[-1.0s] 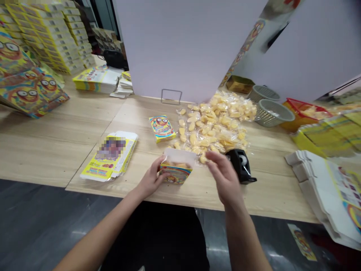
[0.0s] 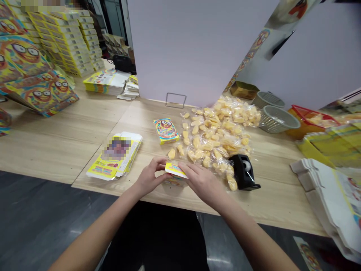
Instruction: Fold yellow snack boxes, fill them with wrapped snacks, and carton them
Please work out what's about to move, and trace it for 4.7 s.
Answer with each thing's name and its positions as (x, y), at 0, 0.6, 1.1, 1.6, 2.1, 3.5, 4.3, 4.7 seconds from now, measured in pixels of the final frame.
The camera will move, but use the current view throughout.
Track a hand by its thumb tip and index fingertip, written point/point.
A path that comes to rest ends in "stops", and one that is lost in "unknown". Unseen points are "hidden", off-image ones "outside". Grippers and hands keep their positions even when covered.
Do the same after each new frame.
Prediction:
yellow cartoon snack box: (176, 173) (176, 173) (177, 173) (182, 174) (191, 169) (190, 168) (169, 129) (168, 127)
yellow cartoon snack box: (115, 154) (115, 154) (115, 154) (115, 154) (115, 154) (115, 154) (114, 155) (132, 151)
left hand: (170, 175)/(167, 161) (169, 176)/(166, 162) (168, 176)/(178, 171) (174, 175)/(178, 168) (183, 171)/(190, 165) (183, 173)/(190, 166) (125, 169)/(128, 158) (128, 180)/(135, 166)
right hand: (185, 177)/(177, 164) (183, 173)/(175, 165) (188, 179)/(180, 162) (208, 182)/(212, 169) (257, 177)/(256, 179) (194, 171)/(206, 160) (177, 131)/(179, 136) (170, 160)/(175, 150)

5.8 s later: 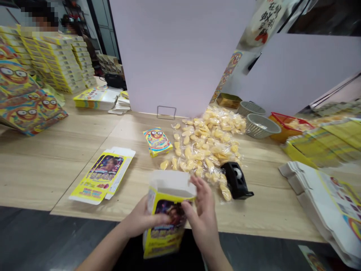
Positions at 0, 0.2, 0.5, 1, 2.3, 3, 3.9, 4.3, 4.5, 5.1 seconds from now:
yellow cartoon snack box: (168, 216) (174, 209) (166, 235) (162, 225) (174, 224) (183, 184) (169, 181) (171, 185) (168, 184) (165, 199)
left hand: (169, 221)/(175, 197) (170, 205)/(158, 176) (165, 197)/(165, 193) (168, 197)/(158, 184) (173, 198)/(176, 190) (170, 187)/(177, 183) (161, 181)/(163, 175) (162, 189)/(165, 185) (161, 190)/(167, 183) (163, 191)/(162, 178)
right hand: (183, 202)/(191, 184) (186, 196)/(193, 182) (187, 201)/(187, 210) (186, 205)/(175, 197) (198, 201)/(191, 196) (256, 188)/(252, 187) (247, 197)/(240, 197) (178, 186)/(188, 165) (175, 185)/(187, 165) (173, 195)/(186, 168)

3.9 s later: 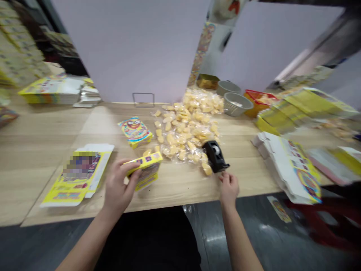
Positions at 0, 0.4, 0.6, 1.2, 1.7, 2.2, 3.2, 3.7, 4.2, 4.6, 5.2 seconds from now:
yellow cartoon snack box: (144, 169) (142, 173) (138, 173) (135, 188) (140, 183) (140, 181) (133, 185) (132, 188) (134, 186) (132, 186) (129, 187)
first bunch of wrapped yellow snacks: hidden hidden hidden hidden hidden hidden (174, 181) (179, 179) (158, 184) (153, 182) hidden
left hand: (137, 170)/(139, 165) (139, 178)/(140, 173) (138, 179)/(142, 171) (140, 179)/(137, 168) (136, 183)/(131, 163) (135, 182)/(119, 166) (139, 207)/(138, 170) (136, 204)/(142, 174) (136, 205)/(142, 174) (136, 206)/(142, 173) (145, 198)/(145, 168)
right hand: (222, 170)/(218, 170) (153, 172)/(164, 150) (150, 171)/(163, 151) (149, 181)/(158, 154) (156, 177)/(159, 167) (139, 209)/(129, 205) (175, 188)/(172, 175) (185, 180)/(185, 167) (158, 193)/(154, 180) (162, 182)/(155, 178) (183, 177)/(183, 170)

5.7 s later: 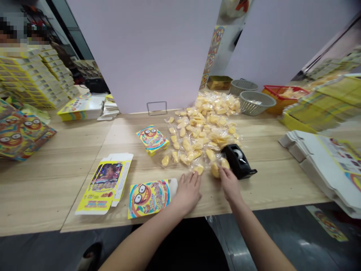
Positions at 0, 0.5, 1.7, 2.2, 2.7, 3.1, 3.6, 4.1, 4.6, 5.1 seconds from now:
yellow cartoon snack box: (151, 197) (151, 197) (151, 194) (178, 184) (174, 185) (173, 183) (171, 180) (178, 178) (184, 175) (185, 175)
second bunch of wrapped yellow snacks: (197, 172) (183, 185) hidden hidden hidden hidden hidden hidden hidden hidden
third bunch of wrapped yellow snacks: (216, 170) (196, 180) hidden hidden hidden hidden hidden hidden hidden hidden
left hand: (202, 194)/(202, 177) (191, 193)/(191, 182) (168, 211)/(163, 179) (164, 184)/(162, 173) (163, 186)/(160, 175) (164, 186)/(159, 174) (166, 189)/(170, 179) (166, 182)/(170, 175) (175, 179)/(180, 172) (173, 181)/(182, 173)
right hand: (222, 167)/(217, 167) (198, 182)/(196, 171) (164, 189)/(160, 190) (205, 182)/(196, 171) (190, 180)/(173, 178) (178, 185)/(170, 173) (182, 182)/(168, 172) (220, 176)/(222, 165) (256, 163)/(253, 165) (239, 177)/(233, 174)

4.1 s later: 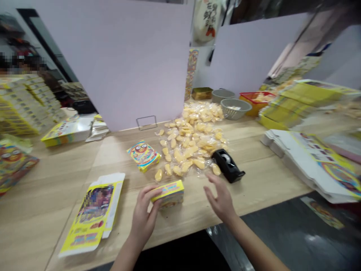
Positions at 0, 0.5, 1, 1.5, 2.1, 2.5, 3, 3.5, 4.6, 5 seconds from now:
yellow cartoon snack box: (169, 193) (174, 189) (176, 189) (173, 188) (174, 186) (169, 192) (142, 151) stops
yellow cartoon snack box: (93, 212) (93, 212) (93, 212) (93, 212) (93, 212) (93, 212) (93, 212) (97, 224) (167, 231) (171, 233)
left hand: (157, 199)/(161, 192) (166, 195)/(170, 186) (165, 197)/(172, 188) (166, 197)/(171, 189) (164, 193)/(169, 182) (155, 213)/(146, 196) (117, 214)/(115, 202) (110, 227)/(109, 210) outside/(179, 218) (160, 216)/(151, 195)
right hand: (210, 184)/(210, 172) (241, 165)/(239, 168) (227, 183)/(223, 180) (176, 187)/(184, 171) (179, 189)/(184, 173) (166, 180)/(167, 175) (158, 159)/(163, 155) (175, 220)/(170, 214) (170, 222)/(174, 201) (177, 208)/(179, 200)

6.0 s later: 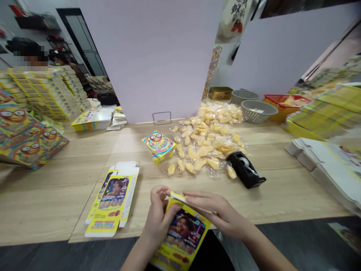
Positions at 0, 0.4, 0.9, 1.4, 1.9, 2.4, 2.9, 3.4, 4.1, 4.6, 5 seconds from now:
yellow cartoon snack box: (182, 232) (180, 227) (181, 234) (179, 233) (186, 236) (174, 209) (192, 197) (189, 186) (190, 186) (186, 201) (173, 208)
wrapped yellow snack: hidden hidden hidden (214, 163) (214, 163) (207, 179) stops
left hand: (175, 202)/(167, 191) (179, 208)/(168, 194) (182, 213)/(168, 193) (175, 200)/(178, 194) (178, 204)/(180, 202) (162, 185)/(161, 182) (178, 194)/(179, 188) (177, 189)/(179, 184) (181, 197)/(191, 181) (162, 196)/(166, 183) (165, 210)/(165, 191)
right hand: (199, 212)/(185, 200) (193, 203)/(180, 191) (188, 199)/(178, 192) (198, 207)/(190, 195) (198, 207)/(194, 209) (212, 187)/(215, 176) (265, 171)/(262, 175) (262, 184)/(257, 186) (193, 185)/(198, 166) (196, 198)/(196, 183) (182, 225)/(177, 214)

